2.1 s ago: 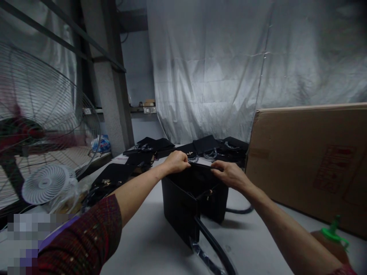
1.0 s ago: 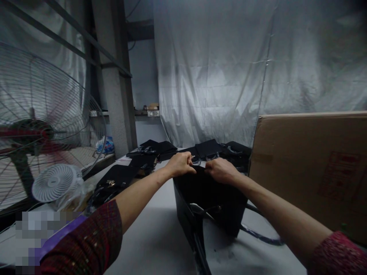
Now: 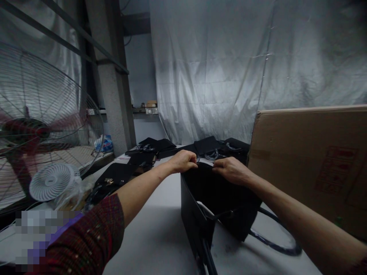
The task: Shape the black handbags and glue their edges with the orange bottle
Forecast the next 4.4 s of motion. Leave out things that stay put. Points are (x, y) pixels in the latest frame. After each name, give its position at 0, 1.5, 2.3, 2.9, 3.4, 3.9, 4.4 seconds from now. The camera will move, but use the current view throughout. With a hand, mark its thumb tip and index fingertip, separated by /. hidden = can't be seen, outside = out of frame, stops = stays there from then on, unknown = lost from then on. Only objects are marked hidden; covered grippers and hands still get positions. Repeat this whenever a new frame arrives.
black handbag: (216, 203) (219, 212) (222, 208) (222, 206) (222, 209) (222, 212) (221, 216)
left hand: (197, 167)/(195, 166) (193, 177)/(197, 165) (196, 176)/(195, 172) (198, 176)/(197, 174) stops
right hand: (214, 169)/(215, 173) (209, 170)/(208, 173) (203, 169)/(202, 170) (204, 169)/(203, 171) (207, 161)/(205, 162) (206, 169)/(203, 171) (205, 169)/(204, 172)

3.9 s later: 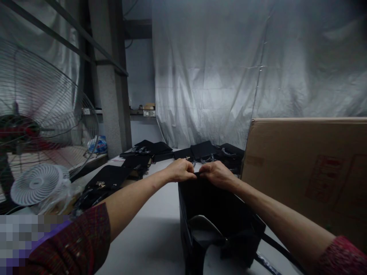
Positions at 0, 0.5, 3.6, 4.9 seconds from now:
black handbag: (217, 219) (218, 225) (200, 223) (212, 139)
left hand: (195, 177)/(192, 178) (195, 179)/(192, 179) (184, 225)/(183, 218) unknown
right hand: (202, 175)/(199, 176) (201, 175)/(200, 177) (218, 202)/(218, 198) (221, 139)/(220, 141)

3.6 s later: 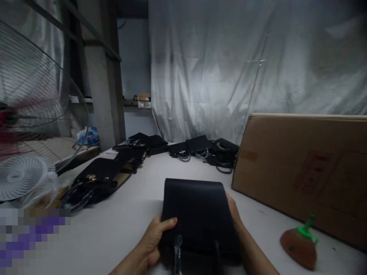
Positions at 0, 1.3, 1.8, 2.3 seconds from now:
black handbag: (196, 218) (211, 133) (211, 148) (211, 148)
right hand: (214, 195)/(213, 192) (218, 132)/(217, 135) (168, 205)/(167, 208) (167, 206)/(167, 213)

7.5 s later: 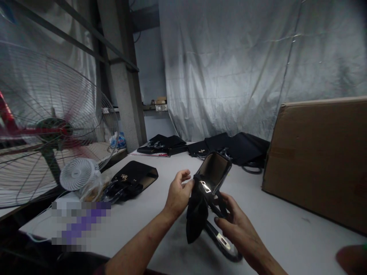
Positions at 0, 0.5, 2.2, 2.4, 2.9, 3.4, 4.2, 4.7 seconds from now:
black handbag: (208, 191) (205, 207) (191, 205) (190, 204) (189, 204) (189, 205) (191, 200) (189, 201)
left hand: (192, 181)/(189, 172) (172, 185)/(175, 183) (162, 203)/(166, 195) (162, 191)/(170, 188) (164, 188)/(172, 184) (169, 184)/(168, 188) (170, 185)/(174, 185) (168, 182)/(171, 183)
right hand: (218, 216)/(215, 195) (244, 226)/(233, 207) (191, 245)/(182, 227) (176, 199)/(174, 192) (171, 181)/(179, 187) (177, 181)/(182, 185) (192, 173)/(195, 177) (192, 173)/(194, 176)

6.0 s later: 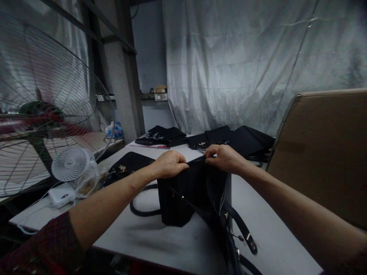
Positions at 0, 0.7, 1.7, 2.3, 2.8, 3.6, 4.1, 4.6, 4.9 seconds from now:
black handbag: (196, 192) (198, 193) (199, 192) (201, 193) (202, 193) (220, 204) (213, 208) (213, 210) (211, 211)
left hand: (188, 167)/(185, 172) (200, 164)/(198, 163) (201, 162)/(199, 163) (202, 162)/(198, 162) (207, 164)/(201, 163) (197, 160)/(191, 163) (200, 160)/(193, 164) unknown
right hand: (208, 160)/(208, 162) (207, 159)/(207, 161) (214, 162)/(210, 155) (214, 163)/(212, 160) (217, 160)/(214, 161) (219, 153)/(218, 154) (201, 164)/(194, 162) (193, 167)/(188, 173) (195, 168)/(190, 170)

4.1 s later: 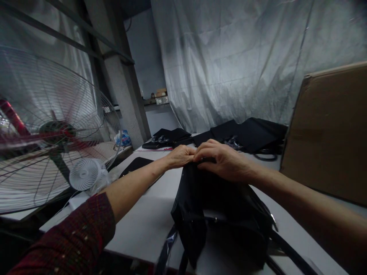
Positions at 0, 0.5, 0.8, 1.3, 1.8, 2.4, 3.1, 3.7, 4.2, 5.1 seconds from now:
black handbag: (218, 209) (219, 212) (216, 213) (209, 209) (206, 204) (214, 207) (199, 207) (222, 210) (218, 201) (219, 199)
right hand: (201, 165)/(195, 164) (194, 168)/(190, 174) (196, 169)/(192, 172) (192, 174)/(192, 174) (212, 145)/(207, 149) (209, 153)/(203, 155) (246, 246)/(241, 195) (262, 215)/(242, 183) (260, 193)/(246, 169) (247, 167)/(248, 164)

